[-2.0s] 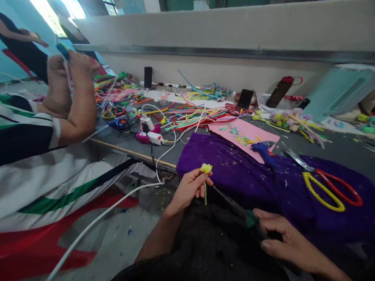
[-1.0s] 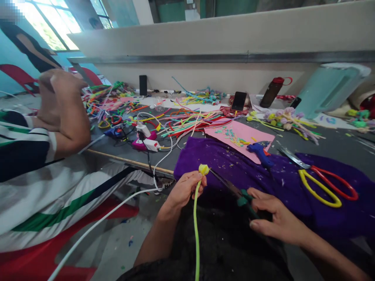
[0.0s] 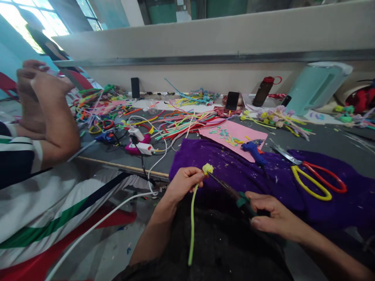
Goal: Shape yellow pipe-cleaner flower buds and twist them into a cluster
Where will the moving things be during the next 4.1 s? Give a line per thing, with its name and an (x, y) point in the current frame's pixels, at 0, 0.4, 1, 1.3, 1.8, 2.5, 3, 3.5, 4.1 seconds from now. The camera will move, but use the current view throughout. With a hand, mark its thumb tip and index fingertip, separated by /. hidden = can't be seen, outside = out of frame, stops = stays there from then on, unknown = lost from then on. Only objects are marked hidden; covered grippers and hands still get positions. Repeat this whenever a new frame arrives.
yellow pipe-cleaner flower bud with green stem: (207, 169) (208, 169) (209, 169) (209, 169) (200, 164) (206, 171) stops
left hand: (206, 175)/(205, 181) (205, 174)/(205, 180) (206, 175)/(207, 180) (206, 176)/(208, 180) (201, 170)/(203, 173) (206, 178)/(207, 185) stops
right hand: (252, 222)/(260, 225) (260, 219)/(261, 228) (262, 208)/(261, 222) (261, 207)/(259, 221) (255, 224)/(266, 226) (253, 224)/(270, 223) (252, 225)/(269, 224) (252, 224)/(268, 225) (264, 216)/(265, 230)

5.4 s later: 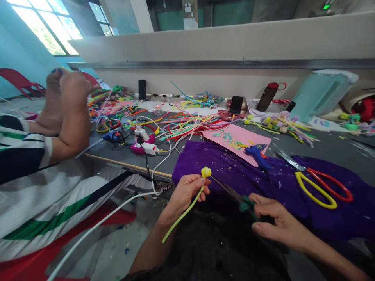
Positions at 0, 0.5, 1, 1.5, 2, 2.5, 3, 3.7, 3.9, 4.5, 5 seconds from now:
yellow pipe-cleaner flower bud with green stem: (206, 173) (208, 174) (207, 175) (206, 176) (206, 176) (207, 176) (209, 179) (190, 170) (182, 169) (190, 173) (197, 176)
green-handled long-nose pliers: hidden (245, 206) (245, 205) (245, 206) (244, 206) (247, 207) (249, 205) (248, 212) (241, 222) (241, 216) (240, 205)
left hand: (207, 180)/(209, 183) (208, 181)/(212, 185) (209, 182)/(211, 186) (207, 183)/(208, 188) (205, 183)/(206, 189) (206, 183)/(207, 188) (205, 185)/(206, 192) (194, 176)/(196, 178) (183, 177)/(189, 179) (191, 179)/(197, 183) (196, 180)/(202, 187)

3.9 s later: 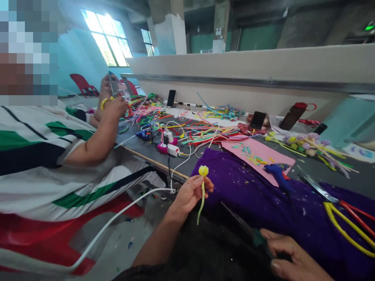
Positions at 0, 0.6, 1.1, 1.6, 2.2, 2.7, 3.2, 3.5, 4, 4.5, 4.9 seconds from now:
yellow pipe-cleaner flower bud with green stem: (203, 172) (211, 177) (216, 181) (219, 184) (221, 186) (222, 187) (224, 186) (224, 186) (226, 190) (223, 185) (216, 172)
green-handled long-nose pliers: (258, 237) (259, 231) (258, 220) (258, 221) (258, 223) (259, 224) (259, 224) (260, 224) (267, 228) (267, 224) (277, 221)
left hand: (205, 179)/(209, 182) (211, 183)/(215, 188) (215, 185)/(220, 193) (218, 188)/(223, 194) (220, 190)/(223, 196) (219, 190)/(222, 199) (220, 189)/(222, 198) (222, 190)/(223, 189) (221, 192)/(224, 193) (219, 188)/(221, 189) (217, 177)/(217, 179)
right hand: (274, 267)/(284, 272) (268, 262)/(280, 265) (263, 246)/(280, 253) (266, 249)/(284, 254) (266, 249)/(285, 257) (268, 252)/(286, 260) (269, 257)/(281, 257) (270, 255)/(287, 259) (288, 255)/(293, 264) (288, 257)/(298, 263) (295, 252)/(309, 257)

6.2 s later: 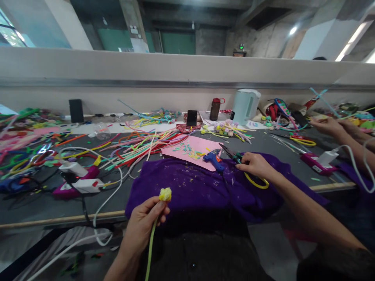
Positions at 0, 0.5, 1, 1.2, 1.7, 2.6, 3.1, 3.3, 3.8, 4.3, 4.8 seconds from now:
yellow pipe-cleaner flower bud with green stem: (165, 195) (166, 198) (166, 199) (168, 200) (169, 201) (167, 201) (166, 196) (169, 195) (169, 189) (172, 185) (162, 183)
green-handled long-nose pliers: (237, 158) (228, 155) (232, 155) (233, 155) (231, 156) (233, 159) stops
blue hot glue gun: (212, 160) (212, 160) (212, 160) (212, 160) (212, 160) (226, 143) (215, 152) (214, 159) (213, 163) (216, 163) (216, 163)
left hand: (165, 203)/(167, 203) (166, 207)/(168, 207) (167, 207)/(168, 206) (169, 208)/(170, 206) (170, 209)/(171, 207) (167, 209)/(169, 207) (166, 204)/(168, 204) (168, 203)/(171, 204) (169, 196)/(173, 199) (172, 191)/(174, 194) (162, 190)/(169, 189)
right hand: (236, 166)/(242, 168) (227, 160)/(233, 164) (232, 160)/(238, 162) (233, 160)/(239, 164) (226, 163)/(232, 158) (232, 148)/(229, 148) (220, 160)/(219, 151) (219, 165)/(219, 157) (215, 169)/(216, 162) (212, 140)/(211, 142) (207, 152)/(209, 152)

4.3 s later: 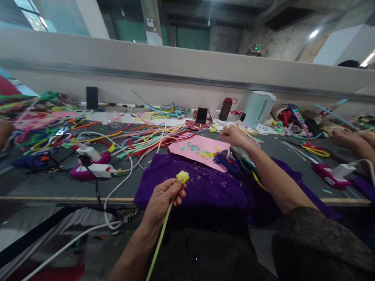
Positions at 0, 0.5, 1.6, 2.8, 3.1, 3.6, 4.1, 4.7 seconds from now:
yellow pipe-cleaner flower bud with green stem: (182, 178) (172, 175) (185, 159) (204, 145) (192, 152) (189, 153) (190, 157) (186, 159)
left hand: (182, 184)/(184, 188) (173, 182)/(179, 181) (185, 165)/(191, 170) (198, 164)/(200, 164) (194, 160)/(192, 155) (193, 162)/(192, 158) (194, 164)/(194, 162) (194, 166)/(191, 163)
right hand: (223, 139)/(221, 141) (215, 150)/(218, 150) (191, 169)/(186, 168) (200, 152)/(199, 154) (197, 160)/(198, 163) (196, 163)/(198, 169) (196, 168)/(197, 172) (196, 168)/(195, 176)

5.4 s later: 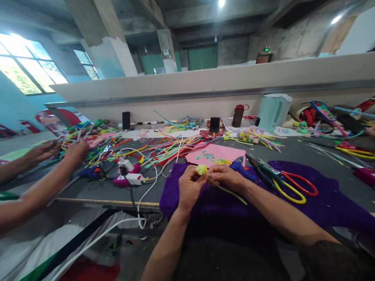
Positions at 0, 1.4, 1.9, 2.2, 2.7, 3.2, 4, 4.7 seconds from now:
yellow pipe-cleaner flower bud with green stem: (202, 170) (190, 157) (193, 158) (192, 158) (191, 156) (203, 144) (198, 147) (192, 141)
left hand: (208, 175)/(206, 174) (198, 162)/(197, 164) (197, 163)/(196, 166) (196, 162)/(196, 166) (195, 159)/(195, 162) (204, 148)/(205, 152) (200, 148)/(201, 153) (195, 145)/(196, 148)
right hand: (210, 177)/(207, 180) (208, 168)/(210, 176) (208, 172)/(211, 177) (208, 175)/(210, 180) (206, 180)/(208, 185) (206, 180)/(206, 185) (206, 172)/(210, 182) (204, 189)/(214, 196)

